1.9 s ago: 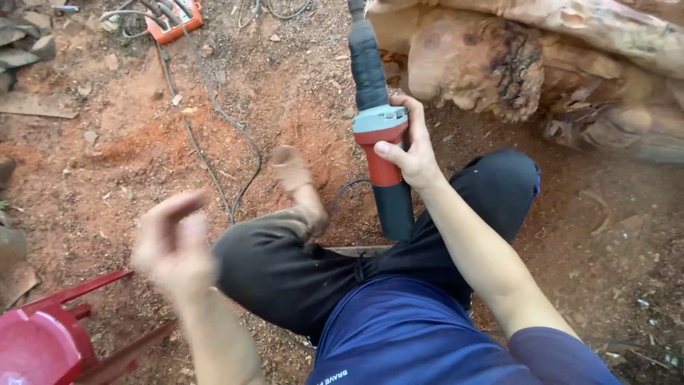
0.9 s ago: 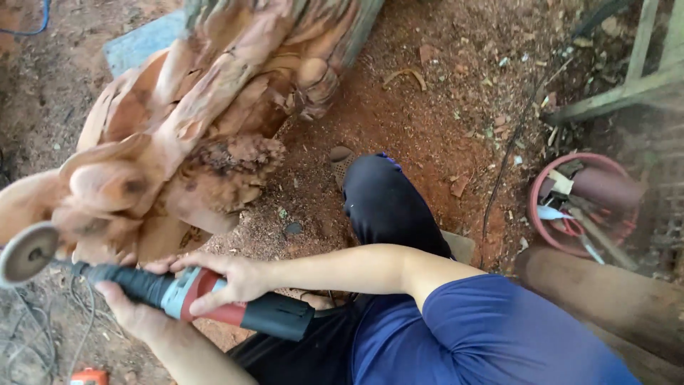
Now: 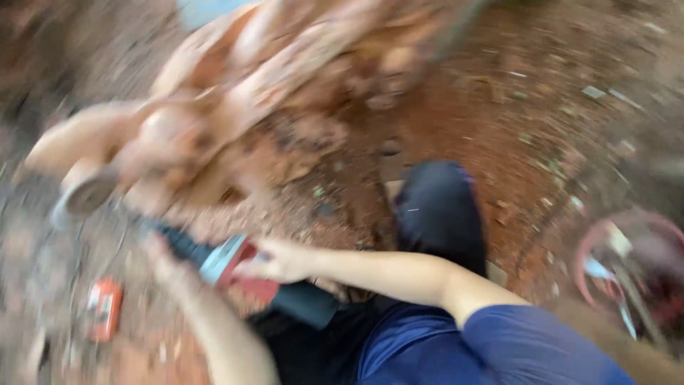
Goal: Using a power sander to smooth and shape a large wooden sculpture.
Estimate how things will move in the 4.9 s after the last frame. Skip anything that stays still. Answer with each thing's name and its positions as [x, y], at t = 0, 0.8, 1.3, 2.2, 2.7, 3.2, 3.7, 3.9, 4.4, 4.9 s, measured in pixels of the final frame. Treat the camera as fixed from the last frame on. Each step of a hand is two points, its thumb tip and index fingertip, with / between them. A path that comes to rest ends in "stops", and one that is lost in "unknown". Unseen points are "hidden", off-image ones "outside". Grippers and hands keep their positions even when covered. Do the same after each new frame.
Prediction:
red and black power sander: [231, 264] [297, 177] [299, 181] [301, 181] [318, 151] [328, 151] [325, 156] [322, 158] [326, 152] [333, 149]
left hand: [159, 222]/[171, 214] [287, 114]/[286, 116] [286, 118]/[283, 122] [286, 120]/[285, 126] [284, 88]/[284, 79] [300, 89]/[297, 98] [320, 91]/[316, 97] [317, 93]/[312, 93] [317, 85]/[309, 90] [329, 82]/[321, 89]
right hand: [231, 268]/[227, 272] [300, 222]/[321, 152] [300, 225]/[322, 154] [302, 226]/[323, 153] [353, 227]/[352, 152] [355, 223]/[362, 152] [328, 232]/[355, 166] [326, 233]/[350, 167] [338, 227]/[352, 159] [335, 233]/[356, 159]

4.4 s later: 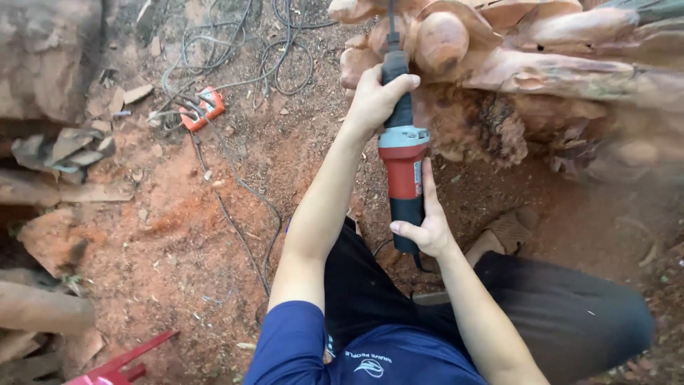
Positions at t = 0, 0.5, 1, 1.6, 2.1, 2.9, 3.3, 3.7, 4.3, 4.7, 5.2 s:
red and black power sander: [404, 147] [411, 144] [406, 141] [390, 142] [385, 127] [393, 117] [386, 120] [383, 118] [381, 124] [379, 126] [374, 129]
left hand: [416, 79]/[406, 82] [429, 78]/[418, 84] [418, 75]/[410, 81] [387, 77]/[384, 80] [383, 55]/[372, 56] [397, 42]/[393, 45] [381, 51]/[390, 36] [376, 51]/[386, 41] [368, 60]/[384, 50] [366, 63]/[365, 46] [361, 67]/[358, 56]
right hand: [393, 221]/[427, 160] [388, 226]/[432, 161] [391, 220]/[432, 157] [389, 215]/[417, 152] [380, 210]/[410, 138] [387, 197]/[424, 128] [387, 198]/[416, 130] [384, 197]/[414, 126] [386, 201]/[412, 131] [386, 201]/[410, 132] [381, 202]/[407, 136]

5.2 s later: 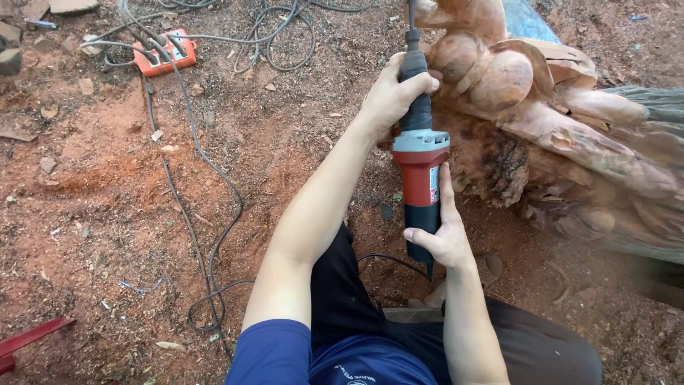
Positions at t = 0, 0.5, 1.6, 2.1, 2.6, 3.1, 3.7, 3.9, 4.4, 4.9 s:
red and black power sander: [420, 151] [415, 162] [412, 169] [418, 174] [422, 169] [425, 170] [424, 166] [422, 160] [420, 168] [401, 157]
left hand: [433, 84]/[425, 68] [439, 97]/[430, 93] [442, 119]/[439, 107] [438, 121]/[432, 117] [447, 108]/[432, 112] [452, 110]/[440, 111] [450, 106]/[441, 106] [444, 97]/[427, 73] [450, 107]/[436, 90] [423, 88]/[410, 91]
right hand: [406, 228]/[445, 165] [391, 233]/[436, 178] [387, 239]/[432, 182] [402, 241]/[443, 184] [402, 236]/[441, 181] [402, 236]/[443, 184] [404, 234]/[443, 179] [403, 230]/[441, 174] [394, 234]/[439, 182] [379, 227]/[420, 170]

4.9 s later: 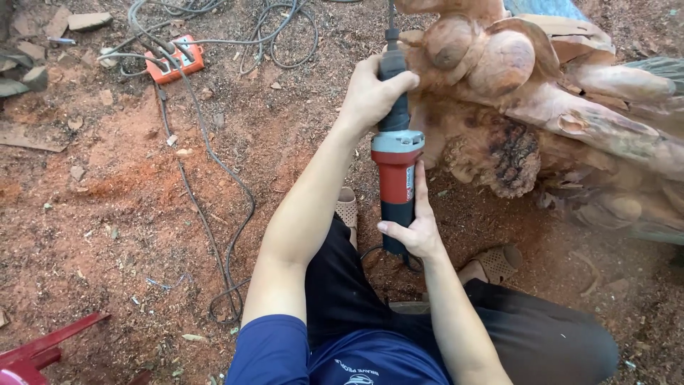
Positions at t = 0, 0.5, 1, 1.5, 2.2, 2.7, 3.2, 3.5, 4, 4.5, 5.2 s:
red and black power sander: [398, 151] [399, 159] [426, 163] [458, 163] [460, 164] [458, 165] [448, 172] [439, 172] [429, 166] [426, 168] [467, 175]
left hand: [416, 78]/[403, 81] [411, 90]/[414, 74] [435, 94]/[423, 101] [459, 93]/[448, 97] [460, 93]/[450, 102] [467, 96]/[456, 103] [479, 107]/[468, 110] [478, 110]/[466, 109] [461, 103]/[447, 104] [457, 107]/[460, 104] [506, 106]/[491, 111]
right hand: [379, 223]/[421, 163] [386, 229]/[425, 170] [415, 236]/[453, 174] [451, 244]/[489, 172] [456, 243]/[492, 174] [448, 241]/[489, 174] [411, 237]/[473, 187] [401, 235]/[461, 189] [397, 225]/[448, 181] [393, 228]/[444, 185] [430, 258]/[489, 196]

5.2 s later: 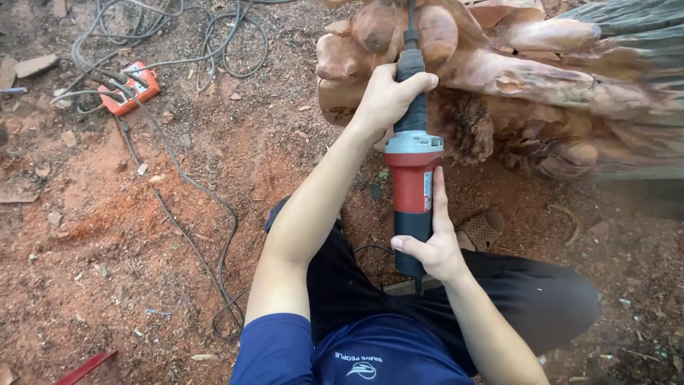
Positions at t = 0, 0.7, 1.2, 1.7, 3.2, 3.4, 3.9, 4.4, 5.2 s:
red and black power sander: [414, 153] [412, 164] [414, 156] [414, 161] [423, 158] [409, 158] [386, 165] [378, 167] [380, 182]
left hand: [434, 80]/[423, 87] [420, 89]/[413, 93] [413, 84]/[403, 92] [406, 87]/[399, 98] [407, 89]/[399, 94] [398, 88]/[390, 91] [375, 99]/[368, 100] [371, 100]/[365, 101] [375, 125]/[366, 114]
right hand: [394, 238]/[440, 169] [400, 252]/[442, 178] [410, 242]/[443, 165] [415, 246]/[444, 165] [434, 238]/[453, 164] [412, 237]/[437, 161] [391, 245]/[417, 172] [379, 247]/[408, 174] [379, 254]/[406, 187]

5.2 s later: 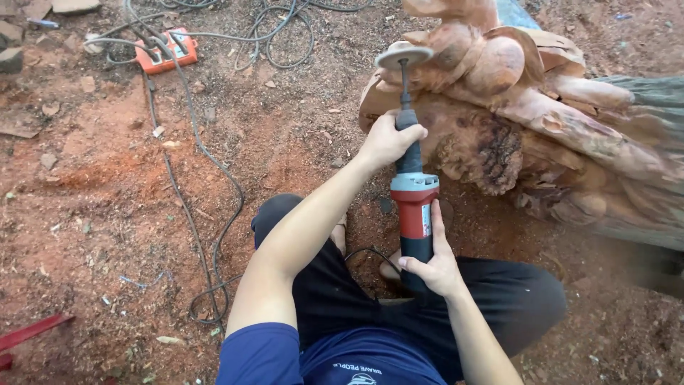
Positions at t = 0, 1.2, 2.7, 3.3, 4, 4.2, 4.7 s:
red and black power sander: [415, 189] [406, 175] [414, 190] [449, 190] [477, 187] [474, 188] [479, 192]
left hand: [425, 134]/[414, 124] [405, 120]/[400, 126] [411, 129]/[405, 133] [431, 130]/[431, 131] [449, 135]/[420, 102] [444, 139]/[418, 110] [448, 141]/[413, 100]
right hand: [399, 258]/[436, 200] [398, 246]/[428, 184] [411, 269]/[444, 202] [462, 268]/[481, 199] [503, 268]/[508, 192] [502, 266]/[502, 192] [504, 270]/[508, 197]

